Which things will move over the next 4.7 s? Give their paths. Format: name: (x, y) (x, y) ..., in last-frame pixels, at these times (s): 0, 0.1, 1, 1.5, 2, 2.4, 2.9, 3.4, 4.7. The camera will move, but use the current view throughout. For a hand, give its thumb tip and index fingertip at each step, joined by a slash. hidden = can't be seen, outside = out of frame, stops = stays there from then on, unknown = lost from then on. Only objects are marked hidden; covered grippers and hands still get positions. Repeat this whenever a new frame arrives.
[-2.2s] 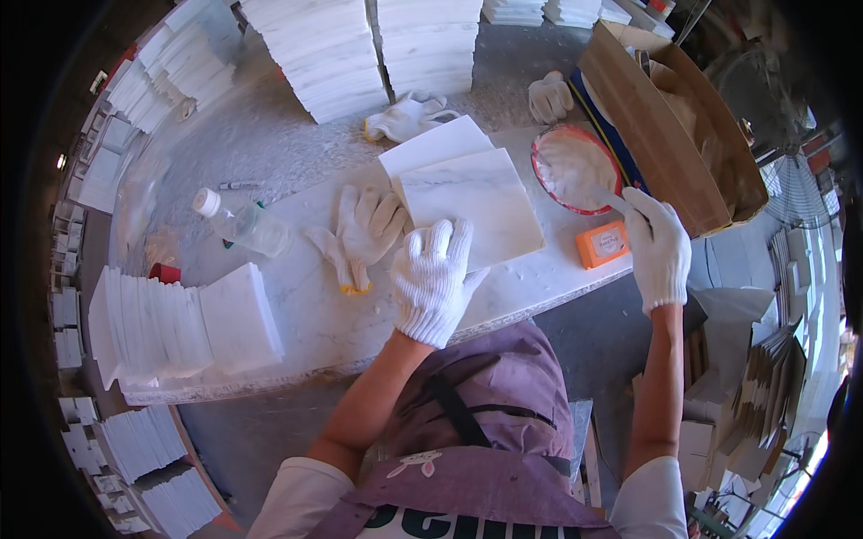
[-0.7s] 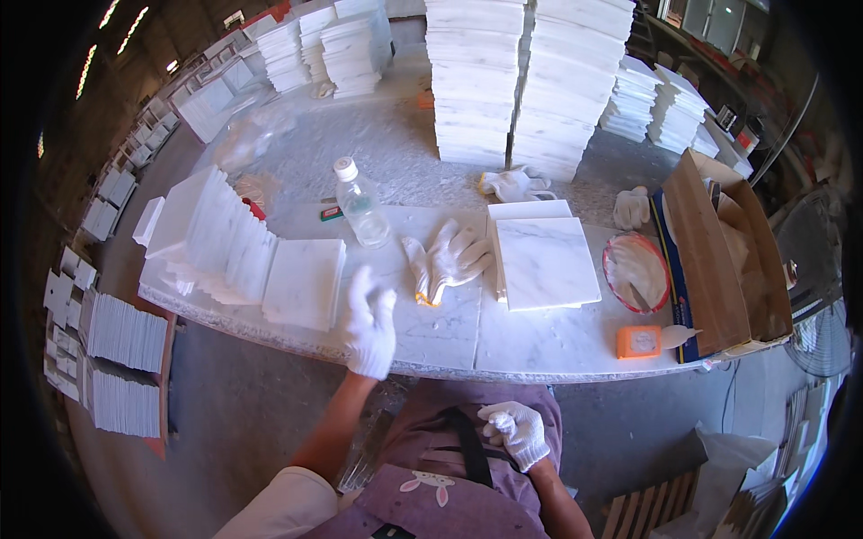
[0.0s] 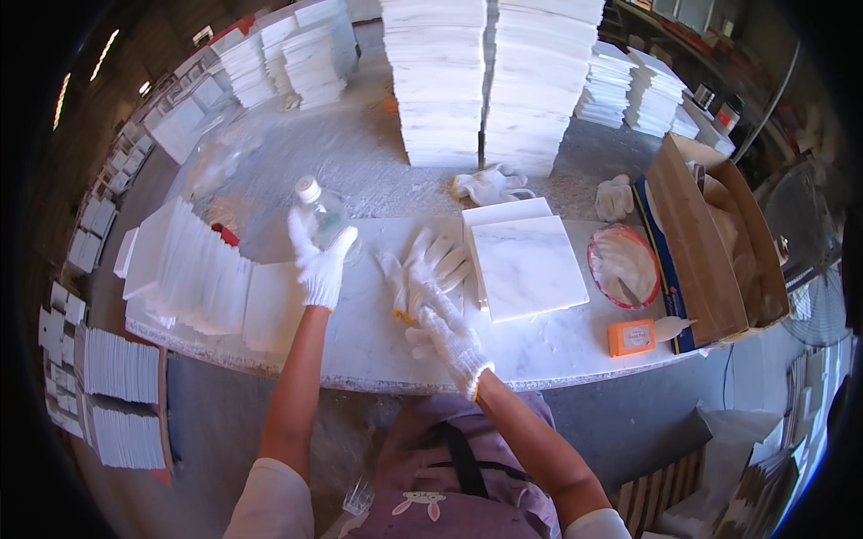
clear plastic bottle with white cap: (325, 220) (324, 220) (509, 275) (520, 275) (531, 273) (533, 272) (532, 273) (469, 222) (352, 231)
white knit glove with yellow cuff: (426, 276) (419, 273) (585, 387) (583, 387) (590, 396) (614, 404) (601, 424) (585, 418) (582, 368)
left hand: (349, 233)/(291, 210) (346, 230)/(292, 207) (492, 300)/(517, 244) (502, 294)/(537, 247) (510, 286)/(550, 245) (514, 284)/(553, 246) (511, 282)/(552, 244) (478, 253)/(457, 191) (569, 258)/(570, 243)
right hand: (422, 313)/(425, 290) (411, 307)/(413, 287) (583, 417)/(601, 395) (570, 401)/(592, 381) (580, 426)/(610, 396) (617, 425)/(625, 414) (631, 425)/(640, 404) (612, 422)/(625, 402) (615, 351)/(614, 326)

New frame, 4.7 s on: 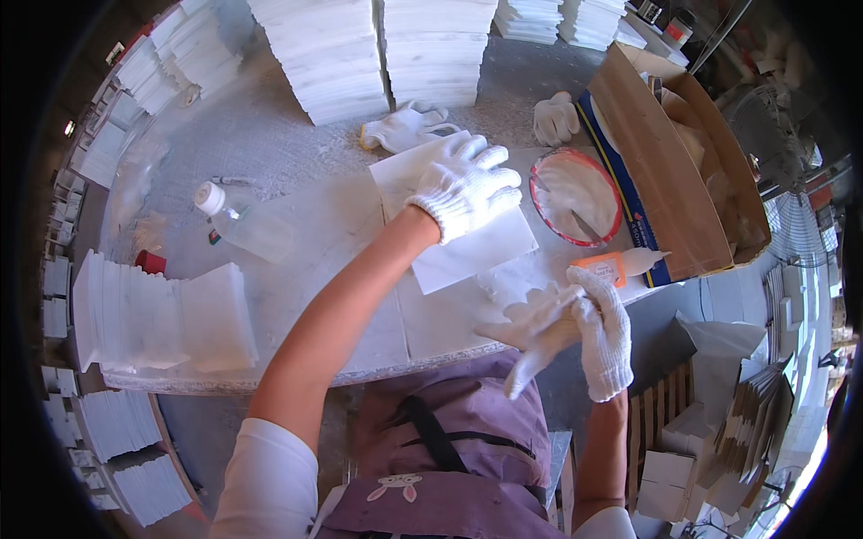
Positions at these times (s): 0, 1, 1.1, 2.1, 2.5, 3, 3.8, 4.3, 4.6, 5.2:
white knit glove with yellow cuff: (542, 327) (516, 301) (522, 291) (520, 282) (533, 299) (536, 303) (537, 329) (498, 270) (490, 287) (498, 295)
white marble tile with grey veins: (461, 226) (457, 244) (456, 245) (456, 243) (456, 243) (455, 237) (453, 234) (445, 252) stops
left hand: (509, 197)/(508, 179) (502, 192)/(501, 184) (502, 193)/(503, 184) (499, 189)/(502, 181) (501, 190)/(501, 182) (501, 187)/(499, 181) (495, 179)/(482, 169) (471, 179)/(447, 170) (485, 197)/(472, 186) (485, 198)/(471, 188)
right hand: (578, 303)/(574, 274) (538, 252)/(536, 244) (538, 243)/(537, 238) (536, 236)/(535, 231) (549, 250)/(547, 239) (548, 256)/(544, 243) (563, 288)/(568, 268) (514, 223)/(519, 215) (509, 234)/(520, 229) (519, 236)/(529, 236)

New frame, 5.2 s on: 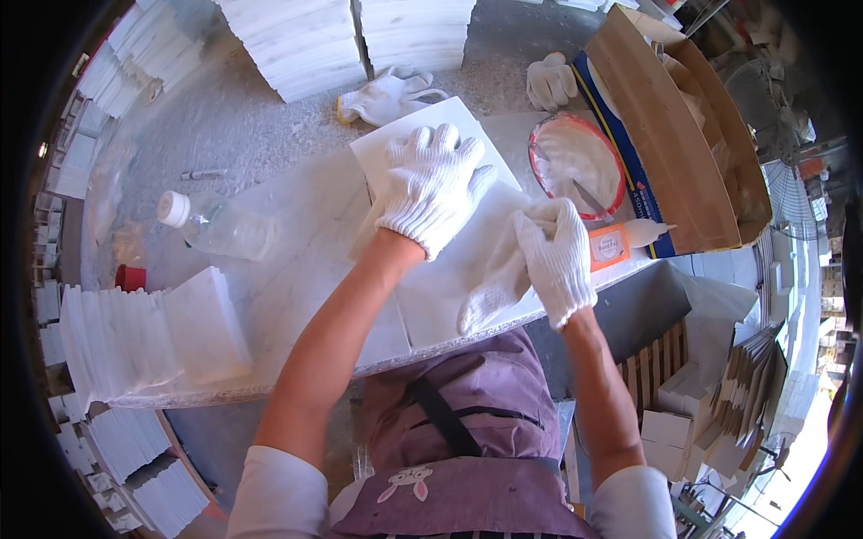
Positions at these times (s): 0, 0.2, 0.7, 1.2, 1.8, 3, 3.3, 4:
white knit glove with yellow cuff: (502, 274) (509, 248) (508, 263) (504, 271) (508, 271) (514, 270) (512, 265) (502, 387)
right hand: (522, 210)/(533, 208) (529, 199)/(538, 201) (526, 201)/(536, 203) (523, 205)/(533, 202) (525, 201)/(533, 200) (525, 200)/(532, 201) (523, 201)/(532, 200) (502, 325)/(493, 295)

